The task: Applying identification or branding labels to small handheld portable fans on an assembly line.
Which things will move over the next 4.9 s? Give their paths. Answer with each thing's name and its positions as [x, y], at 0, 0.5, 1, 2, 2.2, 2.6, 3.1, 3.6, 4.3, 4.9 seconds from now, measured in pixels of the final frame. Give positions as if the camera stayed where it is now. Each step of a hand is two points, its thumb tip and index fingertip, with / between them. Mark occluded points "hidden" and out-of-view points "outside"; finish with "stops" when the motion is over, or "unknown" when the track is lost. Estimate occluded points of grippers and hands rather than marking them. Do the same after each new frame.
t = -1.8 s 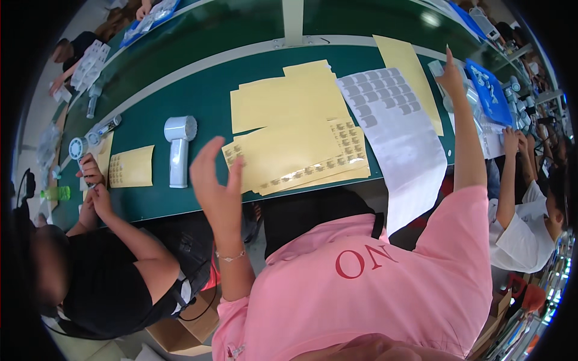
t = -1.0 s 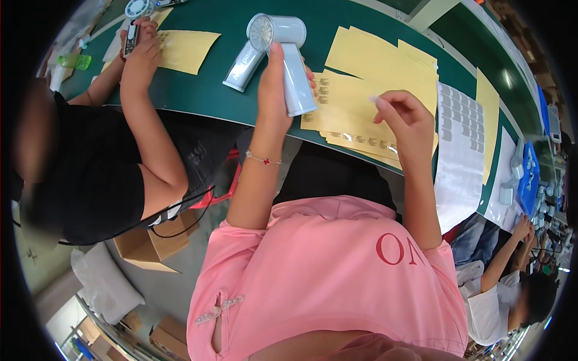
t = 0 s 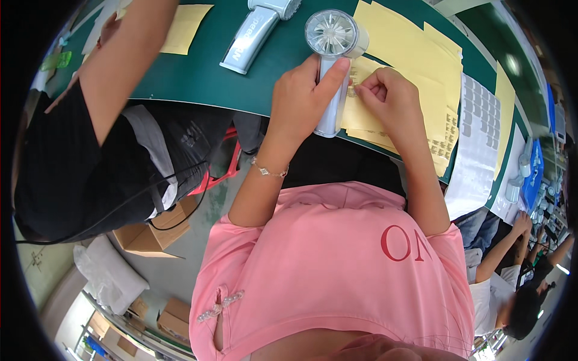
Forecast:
light blue handheld fan: [332, 63] [329, 65] [340, 66] [327, 71] [274, 50] [303, 59] [260, 56] [322, 54] [310, 38] [303, 18]
small white applicator tab: [356, 89] [360, 105] [362, 144] [364, 147] [393, 77] [349, 78] [343, 76] stops
small clear printed label: hidden [350, 105] [348, 141] [340, 144] [308, 115] [322, 115] [343, 122] [367, 131] hidden hidden
grey sticker: hidden hidden hidden hidden hidden hidden hidden [459, 125] [455, 134] [421, 157]
left hand: [346, 61]/[332, 75] [350, 65]/[330, 73] [324, 36]/[373, 59] [326, 40]/[371, 65] [270, 27]/[320, 47] [315, 41]/[328, 68] [286, 47]/[303, 59] [350, 41]/[382, 57] [379, 63]/[370, 49] [345, 4]/[370, 28]
right hand: [360, 91]/[366, 90] [366, 100]/[371, 98] [369, 140]/[369, 135] [370, 136]/[382, 139] [395, 76]/[396, 79] [354, 76]/[361, 82] [451, 102]/[455, 97] [460, 125]/[464, 122] [459, 138]/[462, 135] [428, 159]/[431, 151]

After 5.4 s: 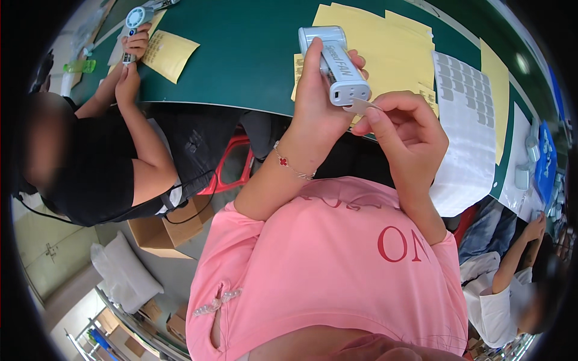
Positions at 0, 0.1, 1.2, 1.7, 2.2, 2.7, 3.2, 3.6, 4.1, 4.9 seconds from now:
light blue handheld fan: [334, 61] [336, 62] [340, 68] [337, 71] [333, 70] [309, 64] [250, 4] [249, 21] stops
light blue handheld fan: [533, 152] [533, 152] [533, 152] [533, 152] [533, 152] [533, 152] [533, 152] [531, 137] [411, 67] [339, 53]
grey sticker: [359, 106] [356, 107] [356, 107] [355, 106] [357, 104] [343, 104] hidden hidden hidden hidden
left hand: [320, 40]/[350, 48] [321, 39]/[349, 49] [325, 48]/[352, 55] [323, 53]/[350, 61] [321, 53]/[348, 62] [293, 52]/[327, 57] [264, 18]/[231, 13] [281, 27]/[251, 7] [425, 89]/[408, 51] [337, 36]/[356, 46]
right hand: [371, 114]/[376, 103] [366, 114]/[372, 103] [366, 115]/[371, 104] [363, 115]/[371, 109] [363, 113]/[369, 105] [357, 96]/[421, 57] [534, 111]/[537, 117] [521, 122]/[531, 123] [414, 115]/[459, 64] [482, 119]/[484, 112]

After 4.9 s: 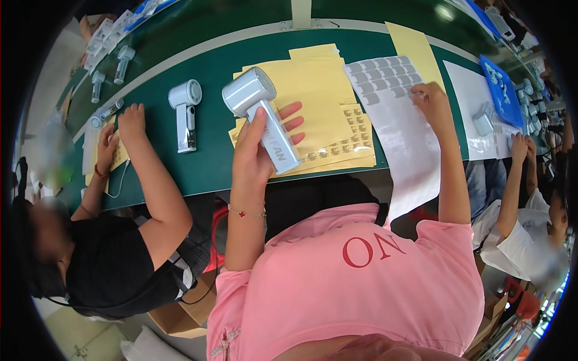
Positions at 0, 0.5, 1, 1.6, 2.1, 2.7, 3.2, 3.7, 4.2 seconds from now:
light blue handheld fan: [262, 116] [260, 118] [257, 122] [252, 125] [273, 133] [274, 133] stops
grey sticker: hidden hidden [421, 94] [421, 96] [306, 164] [303, 164] [303, 165] [303, 163] [306, 160]
left hand: [253, 103]/[274, 101] [242, 100]/[279, 102] [236, 106]/[268, 98] [232, 112]/[261, 99] [249, 117]/[283, 105] [251, 118]/[284, 105] [253, 120]/[286, 109] stops
right hand: [417, 97]/[416, 88] [416, 97]/[421, 91] [420, 97]/[423, 91] [426, 100]/[427, 90] [316, 169]/[313, 158] [315, 169]/[311, 157] [312, 170]/[309, 159] [311, 165]/[312, 155] [312, 163]/[314, 153]

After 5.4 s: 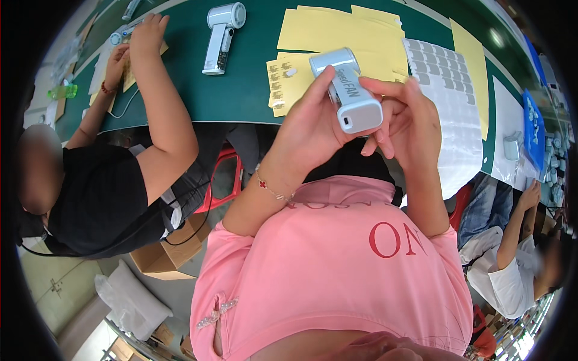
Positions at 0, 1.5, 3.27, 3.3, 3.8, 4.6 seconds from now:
light blue handheld fan: [345, 86] [270, 56] [275, 69] [276, 69] [278, 73] [258, 60]
small white applicator tab: [290, 72] [299, 78] [292, 117] [293, 117] [292, 120] hidden
small clear printed label: hidden [288, 78] [280, 120] [281, 121] [280, 123] [269, 110]
left hand: [323, 69]/[359, 74] [284, 60]/[268, 76] [240, 47]/[302, 56] [239, 48]/[301, 56] [240, 50]/[299, 56] [222, 41]/[286, 49]
right hand: [395, 92]/[366, 75] [306, 77]/[310, 74] [300, 112]/[304, 107] [300, 113]/[304, 108] [299, 118]/[304, 112] [382, 92]/[404, 60]

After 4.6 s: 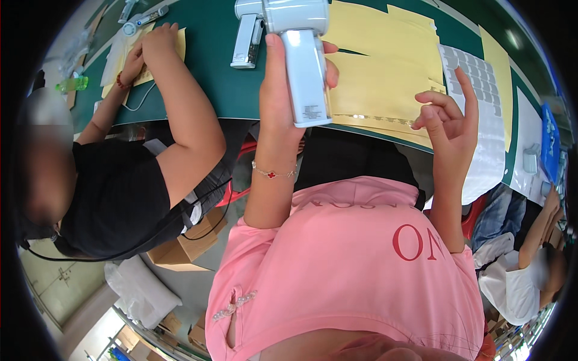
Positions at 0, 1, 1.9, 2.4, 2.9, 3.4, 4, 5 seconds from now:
light blue handheld fan: [303, 58] [279, 33] [282, 35] [282, 35] [282, 35] [282, 35] [282, 35] hidden
light blue handheld fan: [530, 160] [530, 160] [449, 70] [286, 41] [328, 56] [338, 59] [330, 57] [350, 77]
small white applicator tab: hidden hidden hidden [355, 81] [373, 63] [353, 68] [359, 79] [356, 135]
small clear printed label: hidden hidden hidden hidden hidden hidden [350, 80] [345, 137]
left hand: [263, 34]/[331, 47] [287, 42]/[256, 27] [399, 61]/[456, 91] [262, 39]/[303, 42] [324, 62]/[316, 58] [337, 66]/[322, 60] [326, 57]/[319, 58] [311, 56]/[368, 58]
right hand: [426, 103]/[447, 71] [531, 130]/[551, 142] [438, 96]/[524, 90] [361, 82]/[364, 79] [377, 66]/[380, 65] [358, 67]/[365, 67] [364, 79]/[366, 77] [364, 133]/[364, 127]

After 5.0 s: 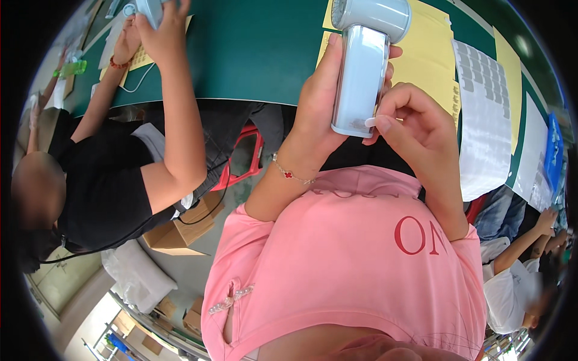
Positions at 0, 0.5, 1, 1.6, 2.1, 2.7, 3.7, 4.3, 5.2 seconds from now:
light blue handheld fan: [364, 61] [363, 66] [276, 37] [317, 45] [319, 44] [298, 31] [375, 25] [388, 43] [403, 68]
small white applicator tab: [370, 122] [369, 124] [389, 50] [347, 43] hidden hidden hidden hidden hidden
small clear printed label: [359, 124] [356, 127] [297, 86] hidden hidden [313, 92] hidden hidden hidden
grey sticker: hidden hidden hidden hidden hidden [497, 98] [485, 90] [469, 124] [425, 140]
left hand: [324, 34]/[385, 43] [326, 37]/[391, 51] [236, 26]/[289, 16] [298, 37]/[319, 50] [307, 36]/[314, 54] [280, 21]/[320, 17] [364, 14]/[395, 32] [387, 24]/[408, 39] [402, 51]/[420, 65]
right hand: [380, 120]/[380, 114] [375, 124]/[380, 118] [397, 51]/[398, 54] [349, 40]/[356, 43] [350, 42]/[368, 34] [501, 104]/[500, 101] [486, 91]/[487, 86] [474, 132]/[480, 120] [436, 148]/[441, 138]

